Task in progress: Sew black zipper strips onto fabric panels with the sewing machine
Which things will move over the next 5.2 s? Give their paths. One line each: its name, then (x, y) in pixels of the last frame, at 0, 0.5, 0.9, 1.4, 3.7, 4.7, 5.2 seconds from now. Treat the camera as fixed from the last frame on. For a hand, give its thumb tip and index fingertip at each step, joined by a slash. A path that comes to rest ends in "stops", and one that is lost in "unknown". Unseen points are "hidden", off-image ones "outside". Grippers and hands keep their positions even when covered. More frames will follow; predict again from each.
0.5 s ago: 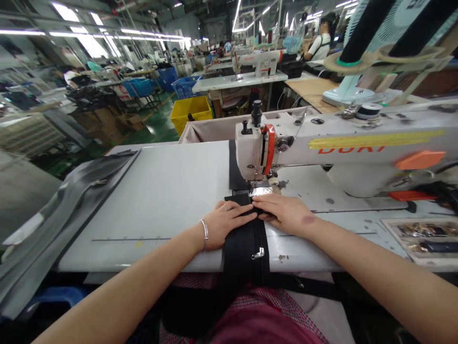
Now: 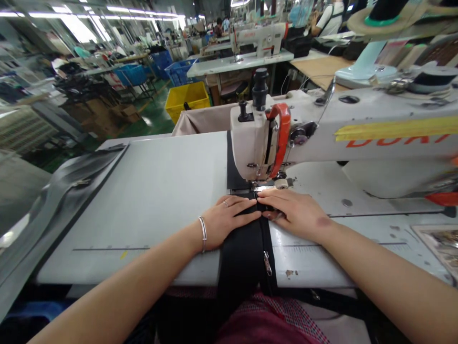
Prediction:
black fabric panel: (239, 260) (239, 262) (239, 258) (239, 257) (245, 235) (242, 269) (244, 278)
black zipper strip: (267, 256) (268, 257) (268, 253) (266, 251) (268, 232) (263, 245) (271, 285)
fabric panel with sewn zipper: (233, 167) (233, 167) (233, 167) (233, 167) (71, 191) (49, 212) (49, 212)
left hand: (238, 228)/(263, 215) (241, 223)/(261, 212) (241, 221)/(261, 209) (241, 222)/(262, 207) outside outside/(280, 325) unknown

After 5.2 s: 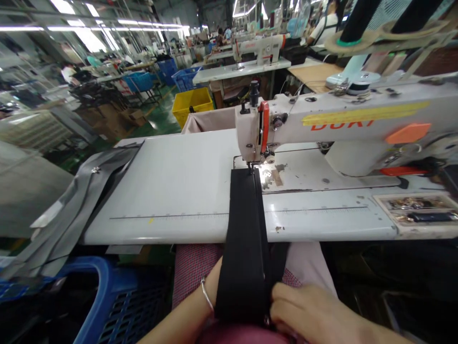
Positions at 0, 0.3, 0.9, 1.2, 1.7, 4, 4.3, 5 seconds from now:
black fabric panel: (245, 247) (246, 251) (249, 246) (249, 239) (249, 223) hidden (246, 217) (249, 216)
black zipper strip: (266, 244) (268, 242) (267, 230) (266, 224) (265, 214) (264, 210) (264, 219) (265, 218)
metal thread snips: hidden hidden hidden hidden hidden (273, 232) (266, 203) (275, 231)
right hand: (289, 314)/(280, 322) (288, 270)/(267, 260) (286, 274)/(270, 273) (283, 259)/(268, 259) (281, 252)/(265, 245) (276, 227)/(265, 225) (269, 201)/(270, 202) (274, 220)/(262, 208)

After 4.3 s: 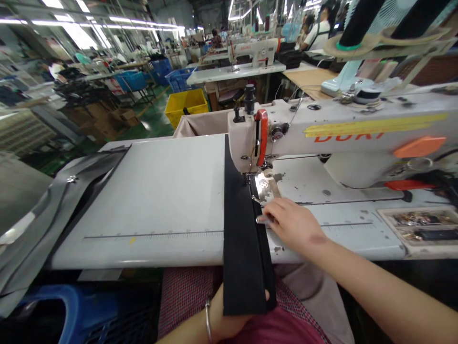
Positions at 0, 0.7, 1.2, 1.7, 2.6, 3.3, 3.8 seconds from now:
black fabric panel: (241, 229) (244, 229) (242, 227) (239, 194) (234, 177) (229, 164) (229, 163)
black zipper strip: (261, 234) (261, 233) (260, 226) (257, 209) (254, 191) (251, 185) (250, 184)
metal thread snips: (263, 220) (274, 255) (273, 276) (272, 271) (266, 225) (259, 194) (260, 195)
left hand: (262, 304)/(260, 282) (232, 236)/(236, 216) (232, 231)/(257, 209) (230, 232)/(256, 208) (248, 225)/(255, 210) (248, 197)/(250, 191) (248, 199)/(250, 193)
right hand: (267, 218)/(267, 219) (272, 241)/(259, 226) (274, 259)/(257, 249) (273, 253)/(258, 248) (265, 215)/(254, 210) (259, 192)/(254, 186) (260, 193)/(253, 187)

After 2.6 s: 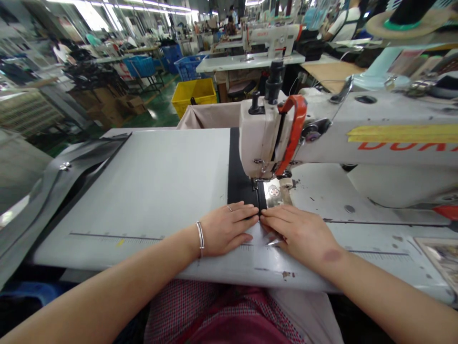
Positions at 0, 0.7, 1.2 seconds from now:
black fabric panel: (240, 180) (236, 163) (235, 162)
black zipper strip: (262, 198) (258, 190) (258, 188)
metal thread snips: (273, 241) (267, 200) (268, 201)
left hand: (253, 238)/(262, 221) (255, 205)/(257, 196) (254, 207)/(257, 199)
right hand: (273, 228)/(261, 221) (267, 199)/(262, 191) (269, 200)/(260, 192)

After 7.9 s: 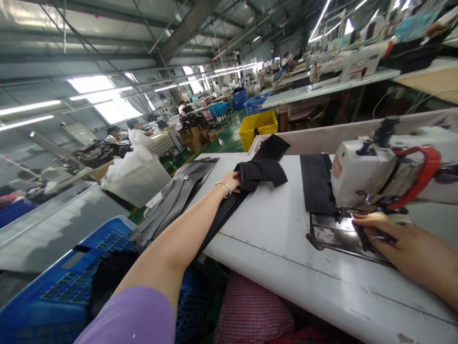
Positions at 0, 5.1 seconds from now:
metal thread snips: (383, 237) outside
right hand: (371, 237)/(358, 223) outside

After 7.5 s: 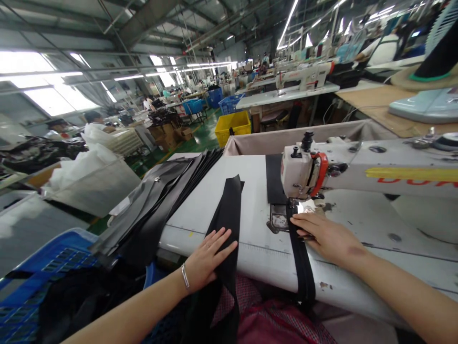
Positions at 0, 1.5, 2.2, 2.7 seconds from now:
black fabric panel: (224, 239) (255, 254) (279, 252) (284, 257)
metal thread snips: (306, 236) (305, 237) (315, 232) (315, 233)
left hand: (213, 265)/(238, 245) (239, 272)/(261, 254) (277, 231)/(294, 226) (275, 244)/(300, 229)

